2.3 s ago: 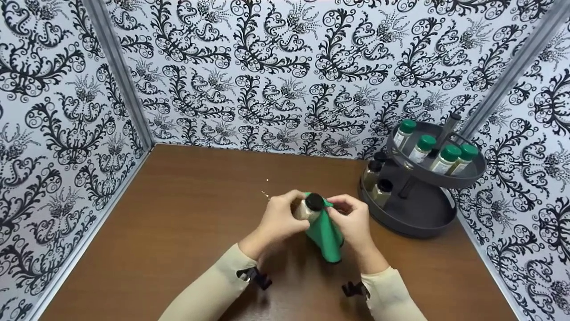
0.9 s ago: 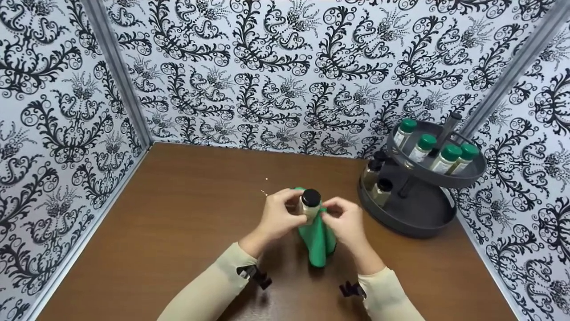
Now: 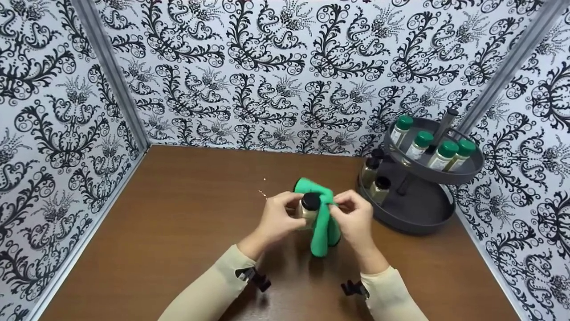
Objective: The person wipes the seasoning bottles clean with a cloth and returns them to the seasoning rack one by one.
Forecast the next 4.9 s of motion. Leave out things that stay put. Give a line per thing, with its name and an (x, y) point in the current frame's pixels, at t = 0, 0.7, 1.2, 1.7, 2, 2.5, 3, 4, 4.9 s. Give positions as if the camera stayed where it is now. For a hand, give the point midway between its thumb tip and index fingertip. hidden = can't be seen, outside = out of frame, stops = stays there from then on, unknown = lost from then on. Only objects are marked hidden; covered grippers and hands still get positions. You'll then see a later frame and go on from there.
green cloth: (323, 223) (315, 229) (314, 232) (318, 224) (323, 221) (322, 224) (315, 239) hidden (323, 217)

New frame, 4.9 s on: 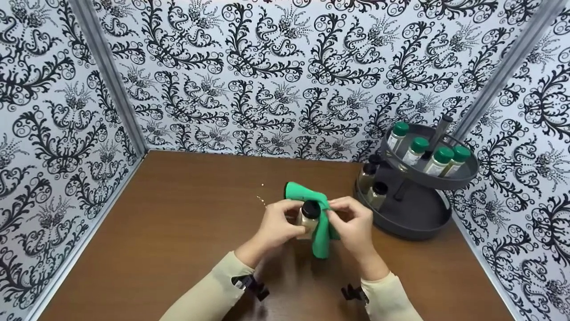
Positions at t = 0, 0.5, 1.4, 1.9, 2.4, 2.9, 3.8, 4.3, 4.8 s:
black-capped seasoning bottle: (308, 218) (299, 211) (282, 213) (282, 213) (283, 214) (282, 214) (284, 218) (294, 214) (306, 208)
green cloth: (322, 223) (314, 242) (339, 222) (340, 222) (338, 223) (334, 225) (330, 232) (331, 219) (318, 223)
left hand: (308, 219) (300, 213) (281, 215) (281, 214) (280, 208) (281, 214) (285, 220) (296, 217) (308, 213)
right hand: (327, 212) (329, 226) (356, 208) (357, 207) (355, 208) (351, 209) (348, 222) (346, 211) (327, 211)

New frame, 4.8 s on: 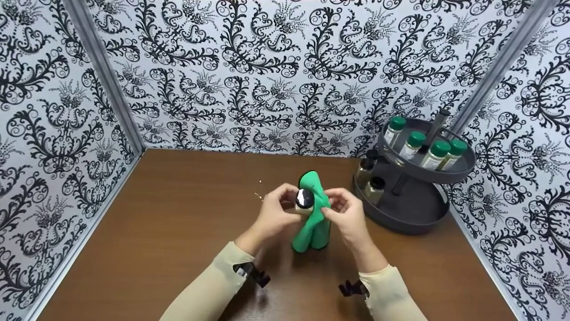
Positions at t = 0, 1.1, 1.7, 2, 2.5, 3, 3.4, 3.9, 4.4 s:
green cloth: (315, 218) (323, 209) (319, 218) (319, 216) (320, 225) (317, 231) (311, 241) (311, 241) (318, 223)

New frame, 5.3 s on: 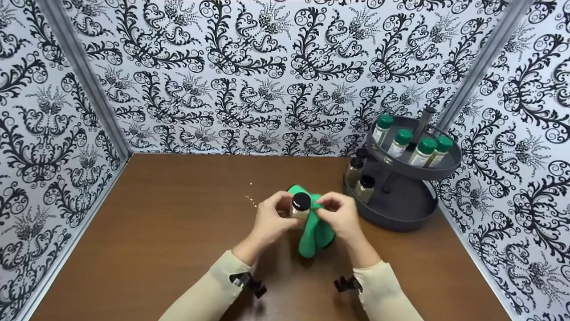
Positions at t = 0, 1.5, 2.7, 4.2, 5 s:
black-capped seasoning bottle: (300, 208) (299, 206) (302, 211) (292, 207) (277, 210)
green cloth: (314, 227) (304, 243) hidden (305, 232) (336, 209)
left hand: (302, 213) (302, 210) (303, 212) (292, 209) (276, 214)

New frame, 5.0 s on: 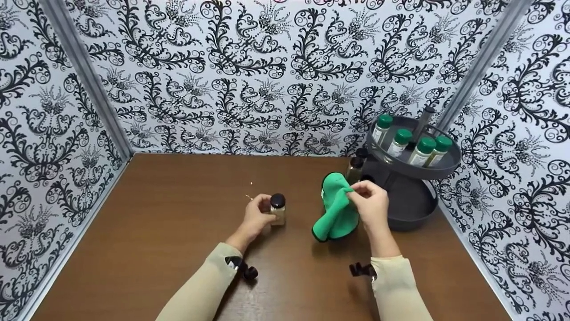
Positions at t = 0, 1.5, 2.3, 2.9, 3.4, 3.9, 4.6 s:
black-capped seasoning bottle: (277, 210) (284, 212) (290, 210) (291, 209) (292, 208) (293, 210) (297, 212)
green cloth: (336, 209) (320, 216) (302, 241) (298, 243) (299, 246) (304, 240) (303, 247)
left hand: (276, 213) (283, 215) (290, 214) (292, 213) (292, 213) (295, 214) (298, 216)
right hand: (351, 193) (333, 200) (308, 216) (307, 218) (307, 217) (310, 214) (312, 219)

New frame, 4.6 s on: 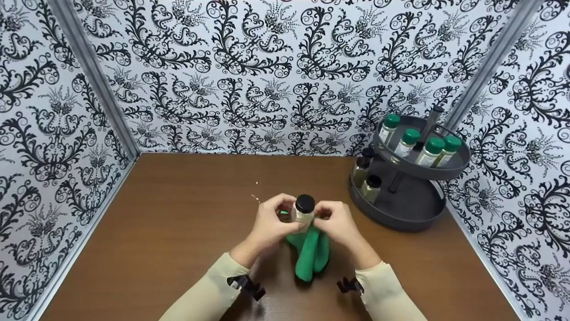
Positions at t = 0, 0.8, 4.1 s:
green cloth: (309, 248) (315, 231) (311, 247)

